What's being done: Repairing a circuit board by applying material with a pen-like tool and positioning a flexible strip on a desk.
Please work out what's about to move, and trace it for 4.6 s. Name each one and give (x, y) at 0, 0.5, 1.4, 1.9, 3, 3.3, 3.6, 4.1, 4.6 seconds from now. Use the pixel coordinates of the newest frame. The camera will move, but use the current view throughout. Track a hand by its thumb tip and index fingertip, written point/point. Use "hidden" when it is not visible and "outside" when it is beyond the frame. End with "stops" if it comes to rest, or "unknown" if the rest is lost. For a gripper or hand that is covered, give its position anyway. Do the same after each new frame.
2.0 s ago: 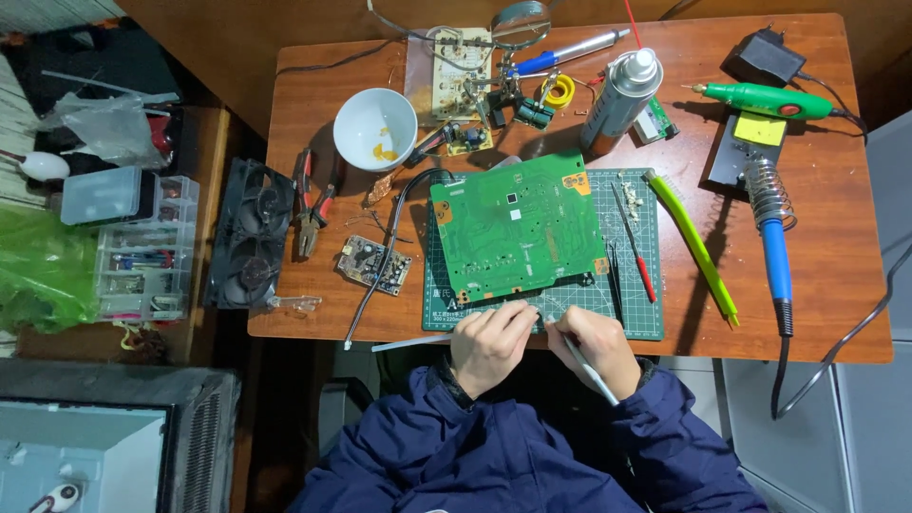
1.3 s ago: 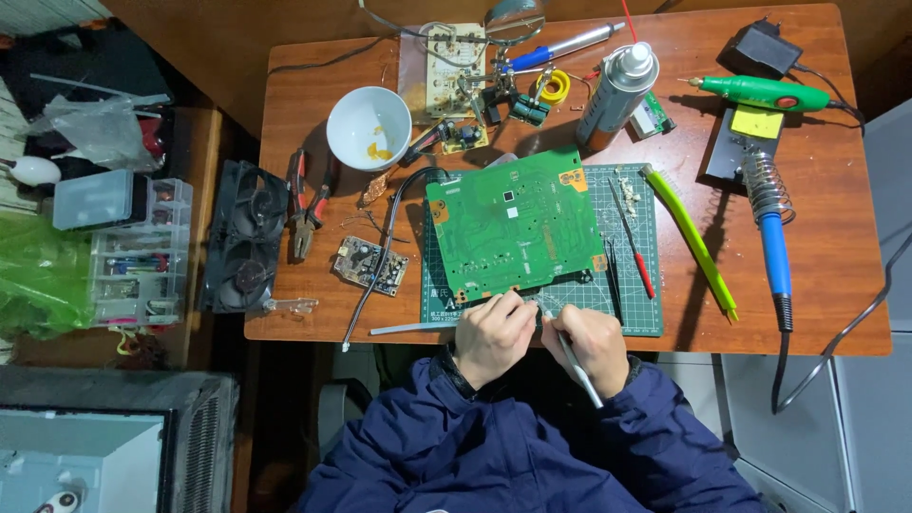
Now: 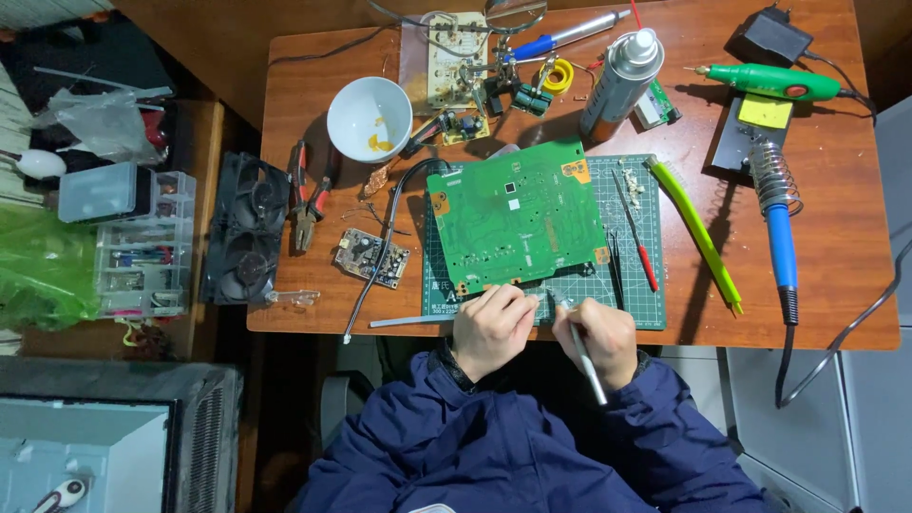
silver craft knife: (579, 346) (610, 359) (579, 350) (598, 354) (579, 356) stops
left hand: (534, 299)/(530, 310) (533, 300)/(531, 307) (528, 308)/(566, 286) (526, 307)/(562, 282) (539, 303)/(537, 300) stops
right hand: (564, 307)/(574, 332) (586, 305)/(595, 332) (565, 309)/(571, 323) (579, 310)/(587, 328) (561, 314)/(569, 335) stops

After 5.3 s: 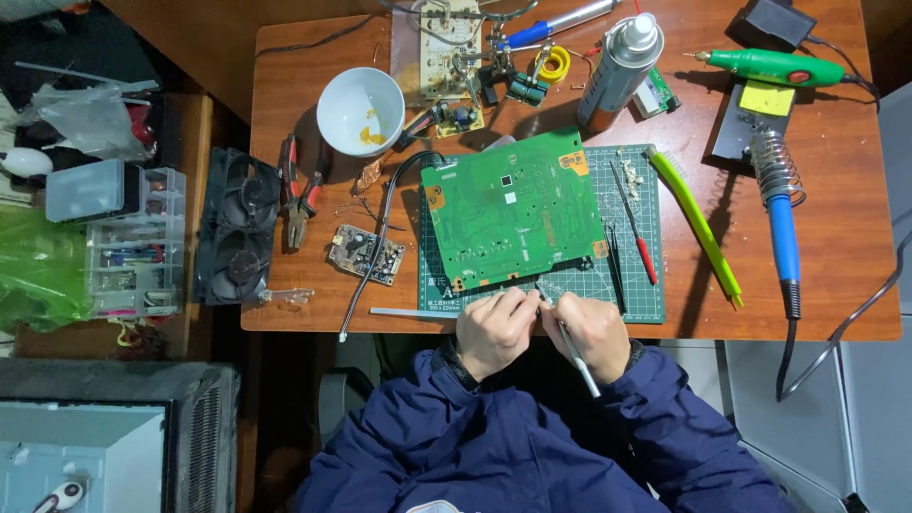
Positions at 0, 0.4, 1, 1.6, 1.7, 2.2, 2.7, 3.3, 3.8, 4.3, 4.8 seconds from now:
right hand: (552, 305)/(564, 327) (553, 309)/(564, 330) (554, 304)/(567, 328) (557, 307)/(571, 332) (556, 306)/(570, 331) (558, 306)/(569, 329) (565, 299)/(574, 321) (567, 297)/(575, 320) (571, 298)/(576, 311) (568, 302)/(562, 305) (567, 302)/(558, 303)

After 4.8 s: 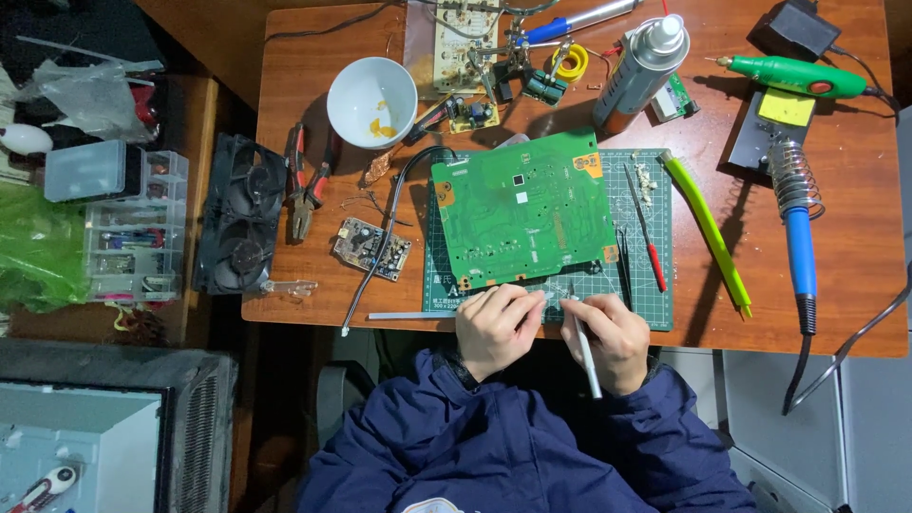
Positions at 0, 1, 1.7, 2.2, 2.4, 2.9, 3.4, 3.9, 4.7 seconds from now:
silver craft knife: (583, 339) (597, 353) (591, 355) (583, 353) stops
right hand: (574, 308)/(564, 308) (573, 311)/(572, 310) (564, 315)/(570, 321) (557, 313)/(565, 325) (555, 314)/(564, 324) (556, 313)/(563, 323) (559, 313)/(565, 330) stops

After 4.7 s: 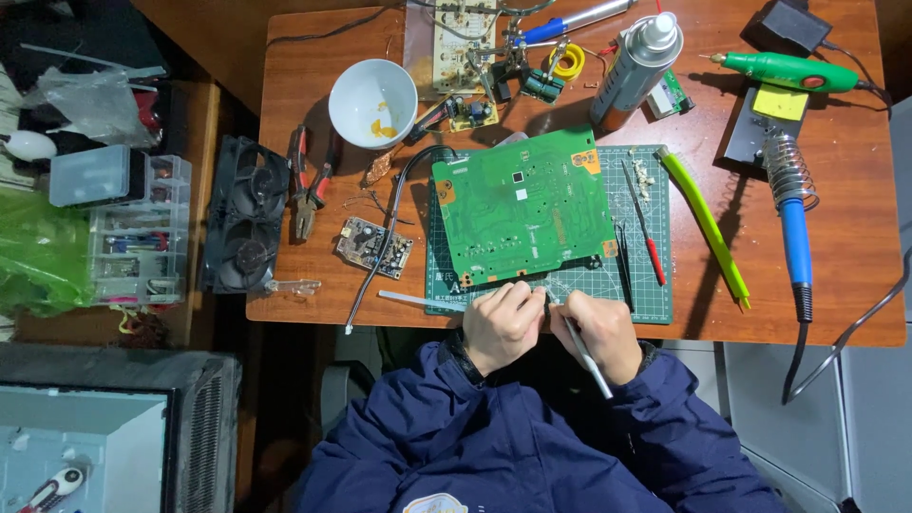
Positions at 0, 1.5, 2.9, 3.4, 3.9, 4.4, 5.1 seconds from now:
silver craft knife: (581, 348) (578, 340) (587, 338) (591, 337) (600, 344) (605, 353) (587, 353)
left hand: (544, 300)/(541, 295) (540, 295)/(539, 302) (543, 298)/(566, 279) (540, 299)/(565, 278) (545, 299)/(551, 285) (543, 295)/(544, 293) (545, 294)/(540, 290)
right hand: (560, 308)/(568, 323) (560, 303)/(568, 318) (571, 297)/(580, 317) (579, 297)/(581, 308) (581, 296)/(585, 310) (578, 301)/(586, 326) (566, 308)/(575, 330)

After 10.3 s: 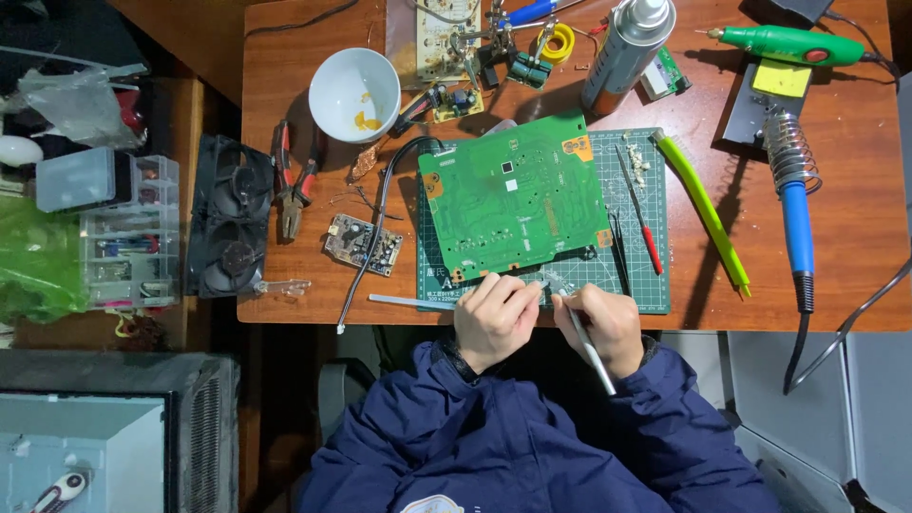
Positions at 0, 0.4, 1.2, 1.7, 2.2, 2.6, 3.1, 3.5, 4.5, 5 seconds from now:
silver craft knife: (586, 343) (588, 335) (600, 338) (621, 344) (596, 346) (589, 346) (586, 348) (583, 347) (573, 337) (577, 341)
right hand: (562, 295)/(571, 313) (566, 291)/(573, 306) (575, 288)/(582, 309) (585, 289)/(598, 317) (565, 293)/(578, 323) (560, 297)/(571, 323) stops

